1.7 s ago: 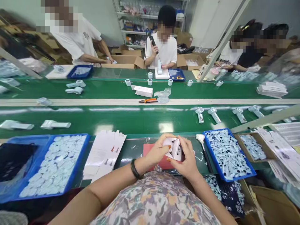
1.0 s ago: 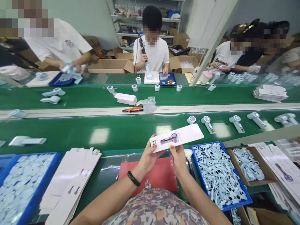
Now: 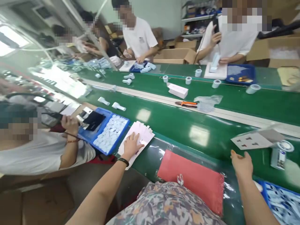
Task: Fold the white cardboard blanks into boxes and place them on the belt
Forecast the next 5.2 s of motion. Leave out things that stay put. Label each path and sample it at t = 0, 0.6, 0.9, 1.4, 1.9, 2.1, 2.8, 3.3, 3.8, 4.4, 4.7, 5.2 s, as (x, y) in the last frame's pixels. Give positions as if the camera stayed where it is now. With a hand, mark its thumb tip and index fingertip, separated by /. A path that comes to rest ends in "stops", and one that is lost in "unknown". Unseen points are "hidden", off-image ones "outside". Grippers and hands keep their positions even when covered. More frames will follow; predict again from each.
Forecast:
white cardboard box: (138, 141) (137, 162) (139, 170) (147, 175) (162, 186) (176, 178) (185, 183) (188, 182) (190, 180) (210, 203) (218, 214) (211, 206)
left hand: (143, 144)/(138, 134) (137, 144)/(140, 137) (143, 153)/(148, 152) (157, 163)/(163, 157) (163, 204)/(176, 183) (166, 194)/(175, 163) (181, 192)/(186, 160) (183, 191)/(186, 166) (182, 186)/(190, 176) (213, 204)/(213, 183) (216, 211)/(222, 198) (217, 203)/(223, 192)
right hand: (231, 149)/(244, 150) (154, 147)/(154, 148) (157, 170)/(158, 164) (170, 185)/(170, 179) (177, 180)/(177, 178) (188, 170)/(186, 165) (208, 189)/(199, 174) (199, 181)/(205, 169) (210, 185)/(206, 166) (195, 201)/(223, 186) (200, 208)/(231, 199) (193, 204)/(218, 186)

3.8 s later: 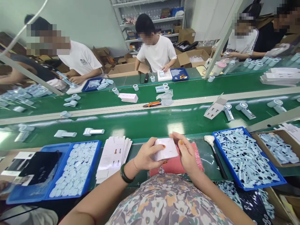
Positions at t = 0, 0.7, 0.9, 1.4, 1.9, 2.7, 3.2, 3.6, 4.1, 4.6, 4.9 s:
white cardboard box: (165, 149) (180, 154) (187, 158) (183, 157) (182, 161) (186, 155) (189, 151) (185, 153) (185, 156) (188, 161) (183, 164)
left hand: (165, 161)/(165, 147) (181, 152)/(179, 142) (186, 157)/(187, 148) (185, 152)/(187, 146) (187, 158)/(187, 152) (174, 136)/(181, 122) (186, 161)/(184, 132) (181, 172)/(180, 135) (180, 178)/(175, 130) (183, 171)/(191, 162) (184, 166)/(184, 167)
right hand: (177, 144)/(172, 135) (175, 163)/(183, 140) (180, 166)/(190, 144) (175, 167)/(183, 144) (174, 168)/(183, 149) (181, 176)/(189, 139) (190, 165)/(196, 134) (180, 171)/(194, 134) (182, 177)/(191, 140) (182, 181)/(188, 144) (180, 186)/(183, 146)

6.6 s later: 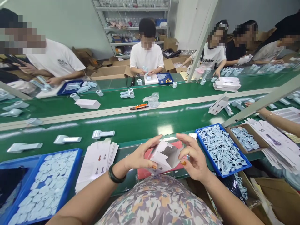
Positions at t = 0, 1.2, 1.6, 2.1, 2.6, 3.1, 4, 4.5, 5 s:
white cardboard box: (165, 157) (158, 144) (157, 141) (158, 145) (154, 141) (155, 145) (154, 141) (150, 145) (146, 146)
left hand: (159, 171)/(163, 137) (160, 154)/(154, 129) (159, 153)/(146, 127) (159, 160)/(147, 129) (159, 150)/(148, 126) (156, 157)/(153, 139) (157, 144)/(152, 130) (153, 143)/(156, 132) (150, 145)/(156, 138)
right hand: (179, 160)/(177, 160) (166, 145)/(162, 138) (171, 148)/(173, 132) (166, 153)/(163, 147) (163, 151)/(160, 151) (163, 152)/(159, 140) (160, 153)/(159, 139) (153, 156)/(157, 135) (153, 157)/(155, 140)

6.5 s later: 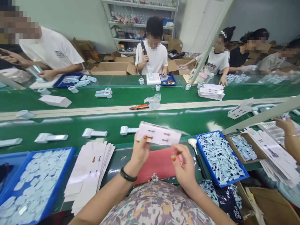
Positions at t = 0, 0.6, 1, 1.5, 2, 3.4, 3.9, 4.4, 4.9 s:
white cardboard box: (158, 134) (204, 107) (198, 108) (213, 109) stops
light blue handheld fan: (129, 130) (129, 130) (133, 130) (138, 133) (169, 148) (176, 150) (177, 151) (178, 150) (186, 112)
small light blue plastic cover: hidden hidden hidden hidden (220, 138) (182, 146) (180, 148) (181, 148) (189, 114)
left hand: (151, 137)/(147, 130) (162, 130)/(154, 126) (133, 132)/(134, 127) (138, 132)/(137, 133) (165, 149)/(165, 145) (173, 154)/(175, 154) (173, 157)/(175, 156) (171, 158)/(174, 155) (177, 115)/(179, 117)
right hand: (172, 155)/(172, 143) (191, 118)/(200, 116) (191, 119)/(199, 116) (218, 142)/(216, 140) (216, 142)/(216, 140) (177, 152)/(176, 154) (178, 157)/(173, 154) (177, 156)/(173, 153) (201, 140)/(199, 138)

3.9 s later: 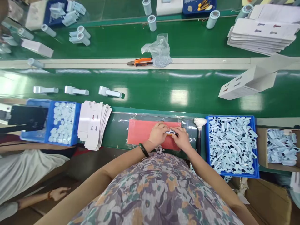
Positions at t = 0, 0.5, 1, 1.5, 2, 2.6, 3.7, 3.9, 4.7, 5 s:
light blue handheld fan: (169, 132) (168, 133) (195, 84) (219, 87) stops
light blue handheld fan: (110, 92) (110, 92) (110, 92) (118, 94) (123, 102) (159, 132) (159, 137) (160, 135) (160, 135) (172, 105)
small light blue plastic cover: (172, 132) (171, 133) (196, 89) (219, 93) stops
small light blue plastic cover: hidden hidden hidden hidden (172, 133) (163, 134) (163, 137) (163, 136) (162, 136) (173, 109)
left hand: (167, 133)/(170, 132) (165, 134)/(169, 132) (190, 83)/(193, 85) (125, 98)/(126, 87) (120, 105)/(121, 103) (159, 136)/(160, 130) (158, 138)/(161, 137) (157, 137)/(162, 136) (155, 134)/(160, 133) (168, 102)/(172, 104)
right hand: (172, 134)/(169, 129) (172, 133)/(168, 129) (211, 124)/(209, 120) (211, 124)/(208, 124) (176, 134)/(176, 131) (165, 137)/(163, 133) (162, 139)/(161, 132) (162, 139)/(160, 132) (163, 137)/(163, 130) (209, 130)/(208, 126)

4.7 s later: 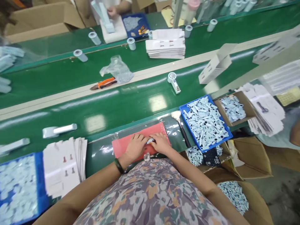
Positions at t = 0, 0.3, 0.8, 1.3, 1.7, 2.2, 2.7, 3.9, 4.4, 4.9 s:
light blue handheld fan: (149, 141) (148, 110) (154, 93) (154, 93) (154, 93) (154, 93) (154, 93) (154, 93) (154, 93) hidden
light blue handheld fan: (60, 130) (60, 130) (60, 130) (90, 124) (151, 140) (150, 142) (151, 142) (150, 116) hidden hidden
light blue handheld fan: (13, 147) (13, 147) (13, 147) (13, 147) (13, 147) (13, 147) (13, 147) (13, 147) (13, 147) (34, 139)
small light blue plastic cover: (151, 141) (151, 112) (156, 98) (156, 98) (156, 98) (156, 98) (156, 98) (156, 98) (156, 98) hidden
small light blue plastic cover: hidden (187, 114) (189, 114) (156, 140) (155, 139) (154, 140) (154, 141) (154, 118) hidden hidden
small light blue plastic cover: hidden hidden hidden hidden hidden hidden hidden (190, 116) (172, 125) (156, 132)
left hand: (145, 143)/(149, 140) (144, 108)/(149, 109) (95, 117)/(100, 105) (92, 129)/(90, 124) (151, 142)/(151, 140) (152, 141)/(152, 142) (151, 143)/(152, 143) (144, 116)/(148, 115) (114, 110)/(121, 103) (46, 139)/(47, 132)
right hand: (153, 141)/(150, 136) (187, 117)/(185, 115) (184, 115)/(186, 113) (154, 137)/(158, 137) (157, 138)/(157, 138) (156, 139)/(156, 140) (156, 142)/(153, 139) (186, 116)/(183, 113) unknown

